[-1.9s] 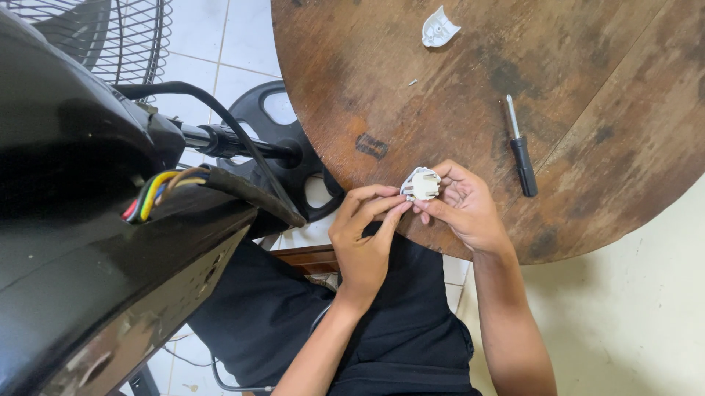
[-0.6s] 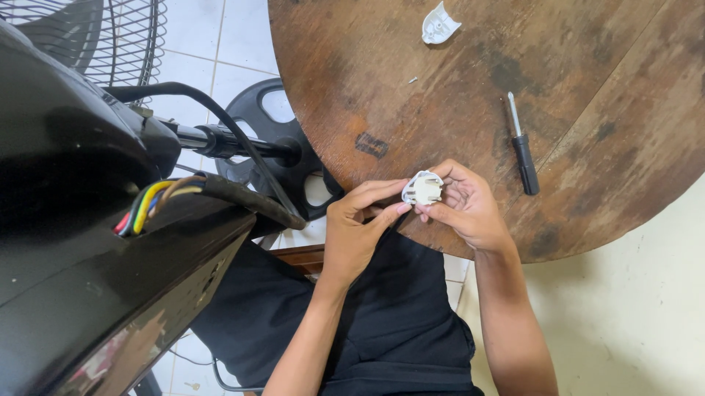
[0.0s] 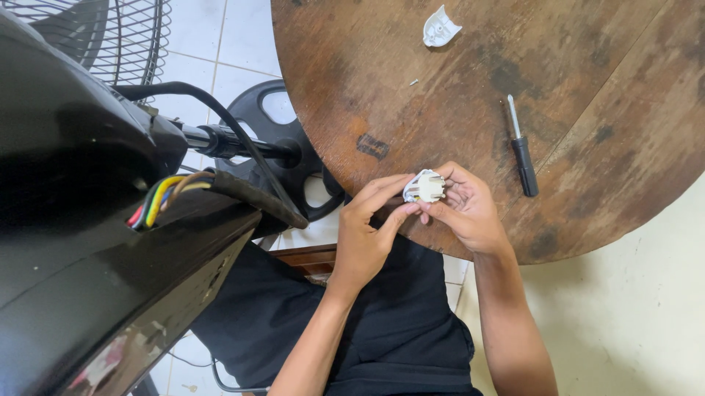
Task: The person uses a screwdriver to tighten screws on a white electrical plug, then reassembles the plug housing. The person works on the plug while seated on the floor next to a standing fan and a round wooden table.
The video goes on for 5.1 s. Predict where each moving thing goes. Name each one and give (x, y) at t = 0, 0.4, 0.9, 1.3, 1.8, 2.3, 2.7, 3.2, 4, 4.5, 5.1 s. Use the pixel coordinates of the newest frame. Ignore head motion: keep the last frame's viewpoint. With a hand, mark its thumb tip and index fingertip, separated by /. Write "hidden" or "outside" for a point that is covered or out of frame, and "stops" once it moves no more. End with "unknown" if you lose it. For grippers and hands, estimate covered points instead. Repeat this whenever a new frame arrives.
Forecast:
white electrical plug: (425, 186) (412, 179) (414, 178) (418, 179) (426, 196) (411, 175) (410, 169) (423, 166) stops
black-handled screwdriver: (521, 148) (521, 148) (519, 158) (459, 246) (499, 183) (494, 156) (486, 138) (493, 138) stops
left hand: (412, 207)/(412, 177) (401, 195)/(405, 171) (401, 194)/(401, 164) (405, 194)/(399, 168) (410, 208)/(414, 177) (401, 189)/(401, 167) (403, 186)/(404, 169) (416, 186)/(414, 167) (417, 196)/(406, 165) stops
right hand: (425, 203)/(426, 184) (452, 195)/(465, 176) (521, 173)/(531, 160) (466, 266)/(473, 249) (451, 217)/(467, 186) (479, 167)/(484, 175) (474, 174)/(496, 152) (429, 195)/(431, 179) (427, 196)/(430, 185) (429, 190)/(427, 182) (422, 198)/(422, 178)

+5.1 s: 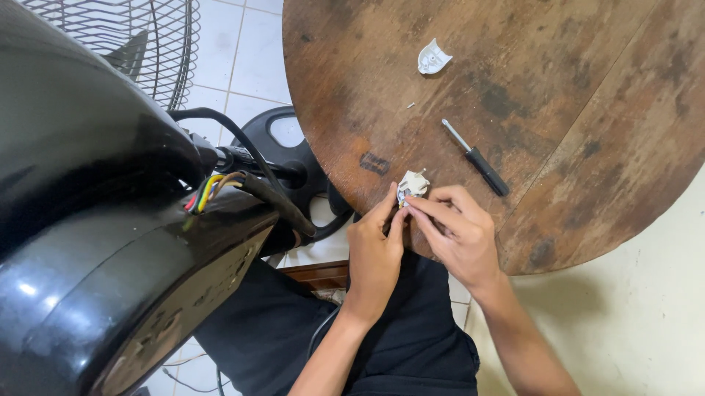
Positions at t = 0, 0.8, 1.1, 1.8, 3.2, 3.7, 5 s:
left hand: (405, 209)/(396, 180) (406, 205)/(396, 178) (406, 204)/(395, 177) (401, 206)/(392, 179) (403, 211)/(394, 182) (405, 208)/(393, 181) (395, 198)/(395, 188)
right hand: (414, 213)/(413, 195) (416, 206)/(416, 195) (425, 206)/(428, 193) (412, 205)/(416, 193) (412, 207)/(412, 197) (419, 200)/(415, 194) (462, 186)/(478, 166)

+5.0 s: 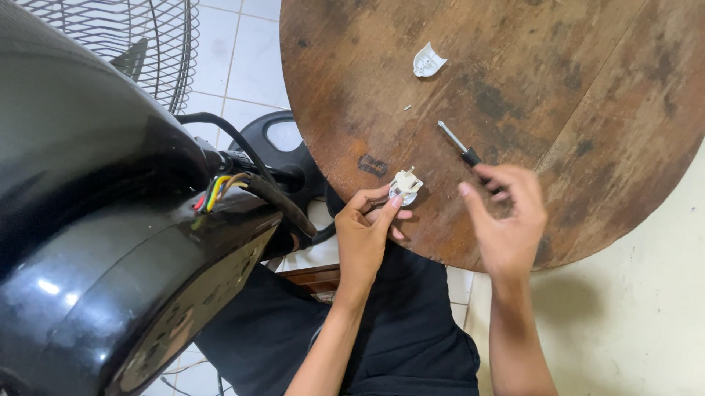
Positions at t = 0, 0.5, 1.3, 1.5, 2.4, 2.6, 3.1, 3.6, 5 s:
white electrical plug: (404, 187) (407, 187) (399, 182) (395, 182) (396, 176) stops
black-handled screwdriver: (470, 157) (473, 187) (436, 243) (432, 244) (431, 235) (431, 233) (430, 231) (431, 228) (436, 227)
left hand: (397, 200)/(397, 190) (395, 203)/(394, 186) (393, 201)/(386, 182) (390, 198)/(384, 175) (390, 191)/(387, 172) stops
right hand: (464, 188)/(479, 167) (475, 205)/(475, 190) (438, 255)/(439, 240) (434, 254)/(439, 242) (429, 246)/(443, 237) (429, 245)/(435, 245) (431, 242)/(435, 244) (435, 239)/(436, 244) (438, 235)/(441, 237)

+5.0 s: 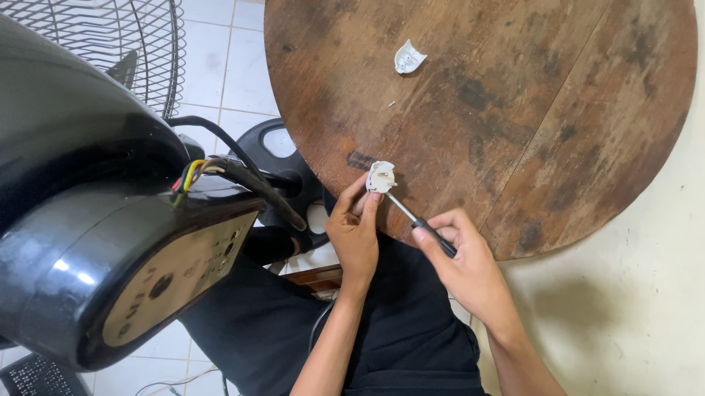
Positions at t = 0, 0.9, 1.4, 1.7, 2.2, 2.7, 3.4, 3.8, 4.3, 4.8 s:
right hand: (422, 231)/(427, 234) (424, 230)/(427, 231) (421, 237)/(434, 231) (422, 228)/(429, 228) (416, 228)/(423, 236) (421, 227)/(421, 230) (421, 225)/(427, 225) (411, 229)/(418, 229) (407, 234)/(414, 228) (413, 234)/(417, 236)

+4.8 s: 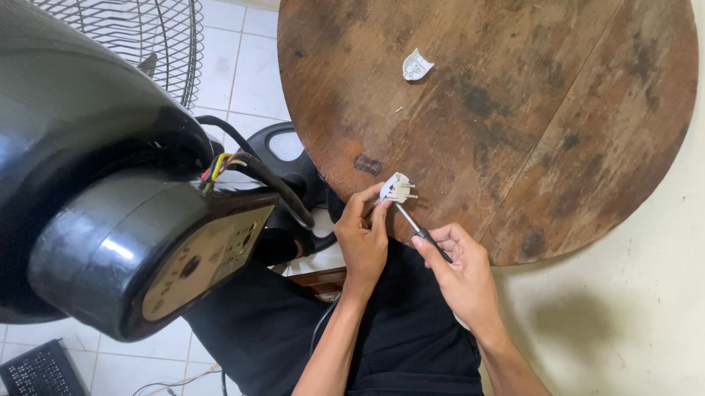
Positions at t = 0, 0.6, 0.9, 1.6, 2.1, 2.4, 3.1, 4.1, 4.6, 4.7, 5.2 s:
white electrical plug: (397, 188) (393, 187) (381, 200) (391, 273) (384, 325) (380, 342) (375, 346) (368, 348) (365, 351) (366, 351) (371, 351)
black-handled screwdriver: (423, 234) (428, 233) (443, 220) (447, 214) (513, 222) stops
left hand: (386, 200)/(382, 186) (386, 201)/(382, 186) (372, 212)/(381, 197) (374, 286)/(379, 270) (380, 361)/(359, 336) (371, 371)/(344, 370) (364, 362)/(343, 367) (360, 367)/(341, 363) (347, 369)/(334, 367) (347, 370)/(334, 371) (350, 372)/(339, 374)
right hand: (417, 241)/(420, 243) (429, 240)/(433, 241) (440, 229)/(448, 217) (431, 237)/(453, 203) (393, 339)/(391, 292) (389, 353)/(390, 301) (372, 364)/(378, 314) (376, 348)/(379, 316) (379, 342)/(381, 318) stops

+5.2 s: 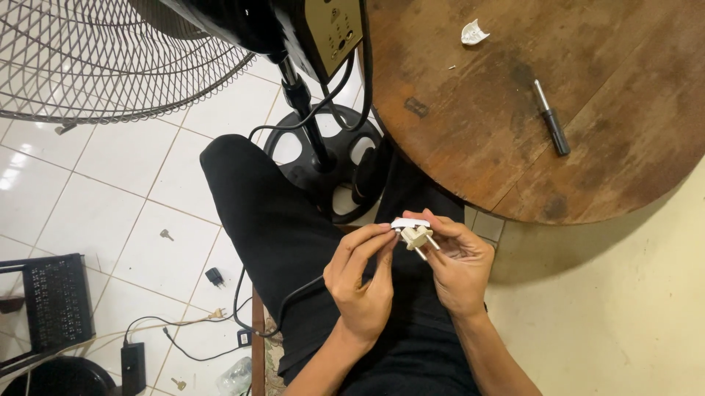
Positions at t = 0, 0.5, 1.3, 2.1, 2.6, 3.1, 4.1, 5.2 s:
white electrical plug: (412, 232) (408, 234) (403, 224) (396, 228) (394, 231) (399, 229) stops
left hand: (396, 237)/(390, 230) (394, 236)/(392, 217) (393, 238)/(389, 219) (389, 240)/(387, 216) (389, 241)/(389, 216) (390, 243)/(384, 214) (396, 248)/(400, 232) (393, 245)/(395, 223)
right hand: (418, 237)/(423, 216) (415, 241)/(416, 209) (406, 241)/(415, 207) (408, 247)/(414, 217) (411, 247)/(412, 220) (398, 249)/(412, 218) (406, 261)/(410, 230) (405, 257)/(409, 223)

